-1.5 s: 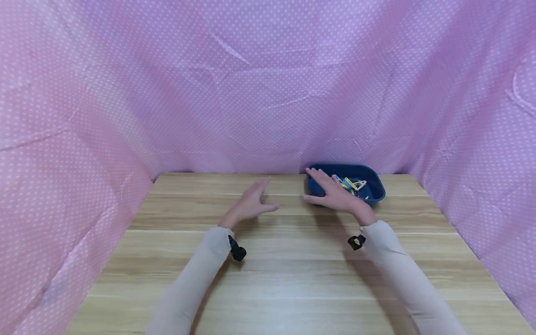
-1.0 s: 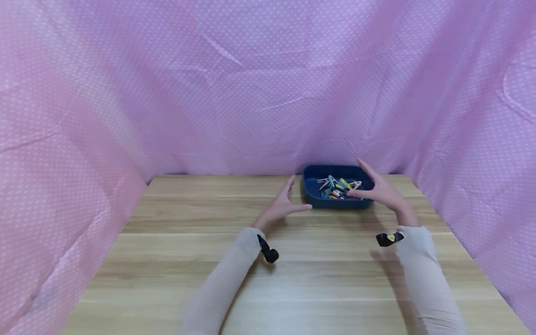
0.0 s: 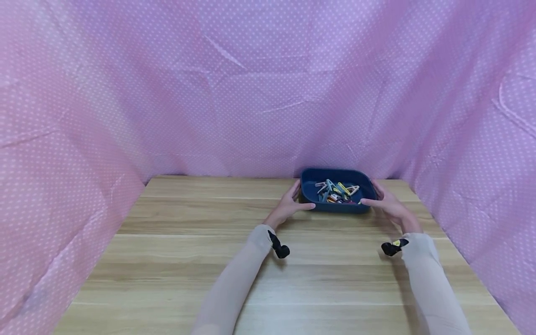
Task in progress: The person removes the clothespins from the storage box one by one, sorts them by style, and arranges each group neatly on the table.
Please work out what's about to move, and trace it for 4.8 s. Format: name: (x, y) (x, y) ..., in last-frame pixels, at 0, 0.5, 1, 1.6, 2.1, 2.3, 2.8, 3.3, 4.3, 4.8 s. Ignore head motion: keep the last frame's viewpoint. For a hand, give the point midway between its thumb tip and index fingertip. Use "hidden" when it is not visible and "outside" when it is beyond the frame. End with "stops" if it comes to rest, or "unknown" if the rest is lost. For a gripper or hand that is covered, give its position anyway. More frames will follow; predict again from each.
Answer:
dark blue storage box: (338, 191) (321, 191) (301, 193) (277, 199) (256, 200) (250, 200) (244, 199) stops
left hand: (307, 191) (288, 192) (267, 195) (240, 201) (218, 203) (211, 204) (206, 204) (208, 199) stops
right hand: (367, 190) (350, 192) (328, 192) (306, 198) (285, 199) (279, 199) (274, 199) (273, 199) (273, 199) (275, 194)

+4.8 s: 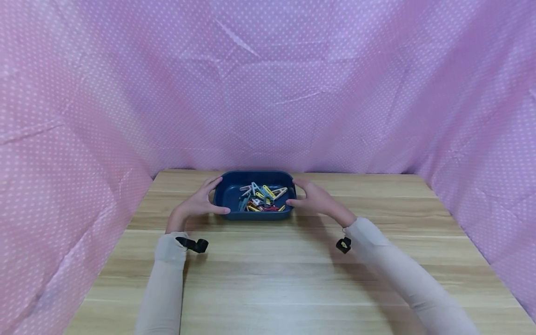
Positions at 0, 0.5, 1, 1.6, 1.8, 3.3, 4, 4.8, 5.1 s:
right hand: (288, 191) (278, 187) (273, 195) (263, 201) (260, 202) (252, 206) (265, 202) (279, 190) (287, 182)

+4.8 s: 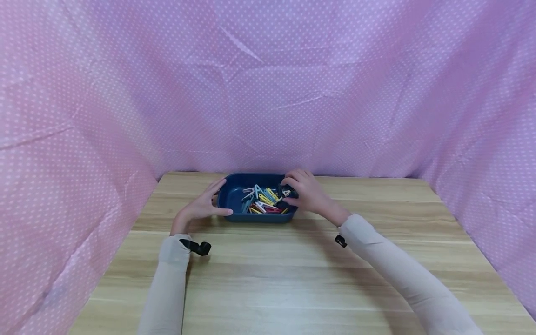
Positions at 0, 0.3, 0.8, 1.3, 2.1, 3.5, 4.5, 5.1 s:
dark green round clip: (285, 190) (290, 185) (309, 182) (316, 193) (315, 196) (313, 192) (308, 191) (308, 191)
right hand: (281, 192) (289, 185) (312, 183) (318, 194) (321, 202) (313, 197) (311, 194) (306, 189)

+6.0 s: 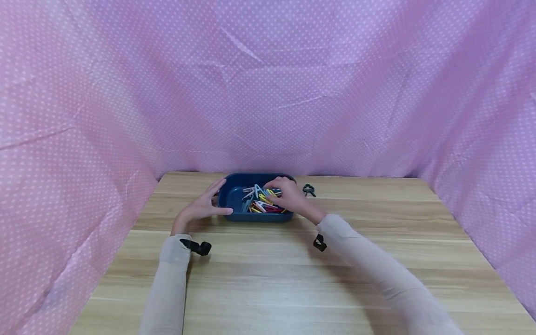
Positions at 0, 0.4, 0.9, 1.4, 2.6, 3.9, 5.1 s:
right hand: (262, 194) (254, 199) (249, 203) (248, 203) (258, 200) (271, 199) (281, 199)

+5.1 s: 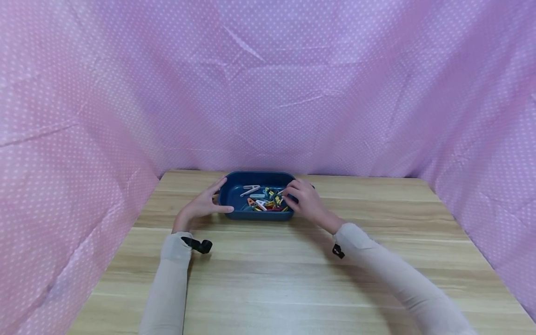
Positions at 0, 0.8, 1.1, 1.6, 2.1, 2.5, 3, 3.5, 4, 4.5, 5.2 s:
dark green round clip: (273, 195) (285, 186) (301, 183) (323, 187) (330, 192) (330, 194) (326, 193) (324, 190) stops
right hand: (281, 198) (294, 189) (309, 186) (332, 189) (337, 194) (338, 198) (336, 198) (332, 197) (329, 197) (329, 197) (324, 189)

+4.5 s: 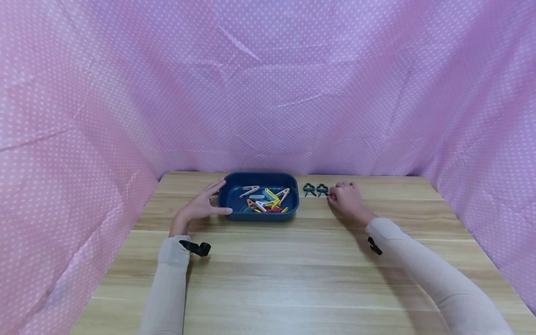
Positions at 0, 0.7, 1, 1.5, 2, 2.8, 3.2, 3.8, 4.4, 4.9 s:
yellow clothespin: (273, 203) (273, 203) (273, 203) (273, 203) (273, 203) (273, 202) (273, 202) (273, 200) (280, 194) (298, 176)
right hand: (329, 197) (324, 189) (314, 183) (284, 188) (269, 203) (265, 208) (265, 208) (266, 203) (277, 196) (301, 178)

